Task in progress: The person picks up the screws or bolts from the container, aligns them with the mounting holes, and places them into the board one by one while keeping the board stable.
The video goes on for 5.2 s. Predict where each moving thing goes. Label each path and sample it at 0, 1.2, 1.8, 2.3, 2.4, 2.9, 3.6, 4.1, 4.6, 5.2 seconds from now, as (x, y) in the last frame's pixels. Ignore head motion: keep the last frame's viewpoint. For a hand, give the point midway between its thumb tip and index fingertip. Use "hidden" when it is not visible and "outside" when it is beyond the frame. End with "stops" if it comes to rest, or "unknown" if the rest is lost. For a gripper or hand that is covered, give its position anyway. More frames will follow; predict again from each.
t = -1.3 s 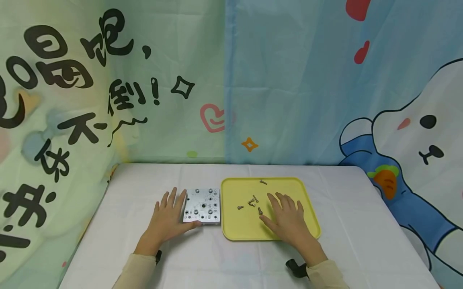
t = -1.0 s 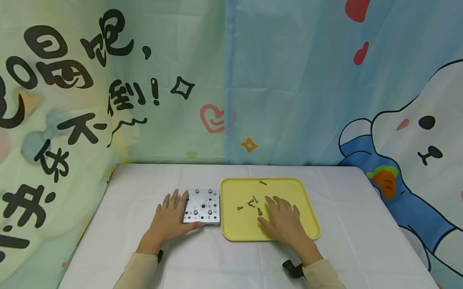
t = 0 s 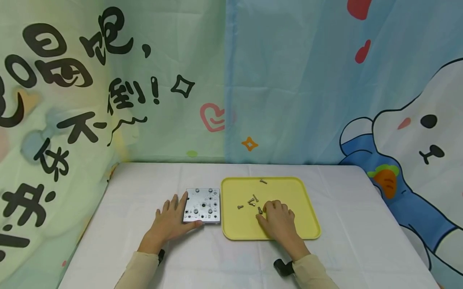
large silver bolt: (260, 210) (260, 211) (256, 210) (242, 204) (238, 203) (220, 201) (204, 203) stops
right hand: (274, 209) (277, 207) (270, 205) (258, 199) (255, 198) (237, 195) (223, 196) (222, 196) (238, 192) (256, 195)

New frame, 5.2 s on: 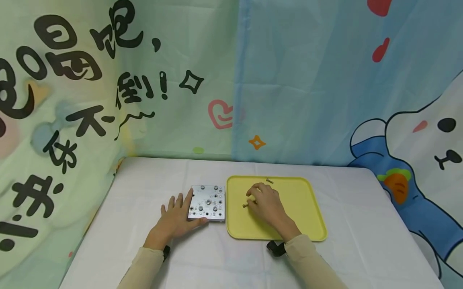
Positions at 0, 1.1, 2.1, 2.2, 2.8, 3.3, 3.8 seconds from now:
short silver screw: (245, 206) (244, 205) (245, 205) (245, 205) (242, 202) (230, 198) (222, 200)
right hand: (262, 195) (258, 202) (261, 201) (261, 201) (259, 198) (247, 195) (240, 194)

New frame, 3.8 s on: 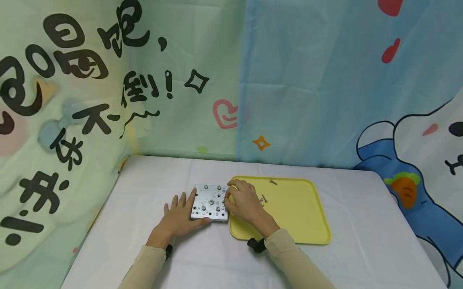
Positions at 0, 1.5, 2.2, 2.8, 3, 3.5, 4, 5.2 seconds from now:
small silver screw: hidden hidden (259, 204) (260, 205) (259, 206) (260, 207) (257, 204) (228, 211)
right hand: (243, 195) (256, 194) (275, 201) (276, 202) (277, 202) (278, 203) (273, 202) (247, 206)

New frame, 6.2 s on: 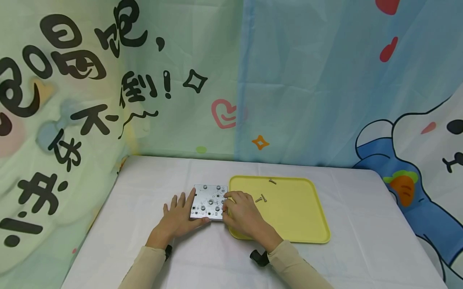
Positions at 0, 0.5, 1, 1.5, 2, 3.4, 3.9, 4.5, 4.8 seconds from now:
thin silver screw: (263, 197) (263, 197) (263, 197) (263, 197) (263, 197) (264, 199) (246, 200) (223, 203) (216, 207)
right hand: (241, 208) (240, 207) (256, 199) (275, 194) (278, 198) (280, 196) (262, 196) (242, 200) (235, 203)

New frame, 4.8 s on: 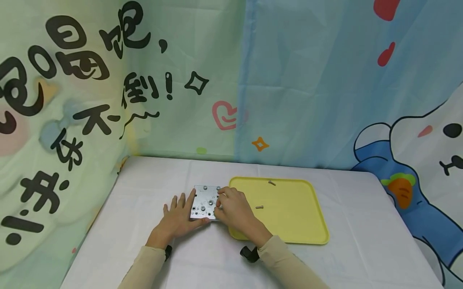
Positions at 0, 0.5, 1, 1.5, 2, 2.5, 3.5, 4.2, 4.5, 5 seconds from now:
small silver screw: (260, 207) (260, 207) (260, 207) (260, 207) (260, 207) (259, 208) (261, 208) (252, 203) (241, 198) (224, 197)
right hand: (235, 204) (231, 205) (230, 205) (248, 200) (271, 199) (275, 204) (276, 204) (268, 197) (258, 194) (243, 192)

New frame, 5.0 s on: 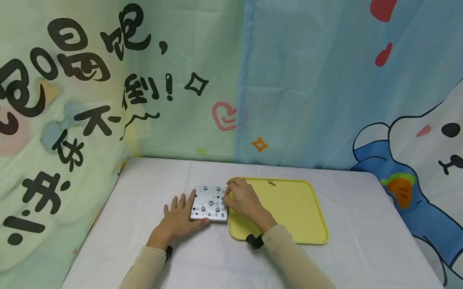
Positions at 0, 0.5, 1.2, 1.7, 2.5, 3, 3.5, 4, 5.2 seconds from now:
long silver screw: (272, 183) (272, 183) (272, 183) (272, 183) (272, 183) (271, 182) (269, 184) (265, 187) (228, 187)
right hand: (243, 193) (239, 191) (241, 190) (244, 191) (284, 181) (282, 180) (281, 183) (279, 186) (245, 184)

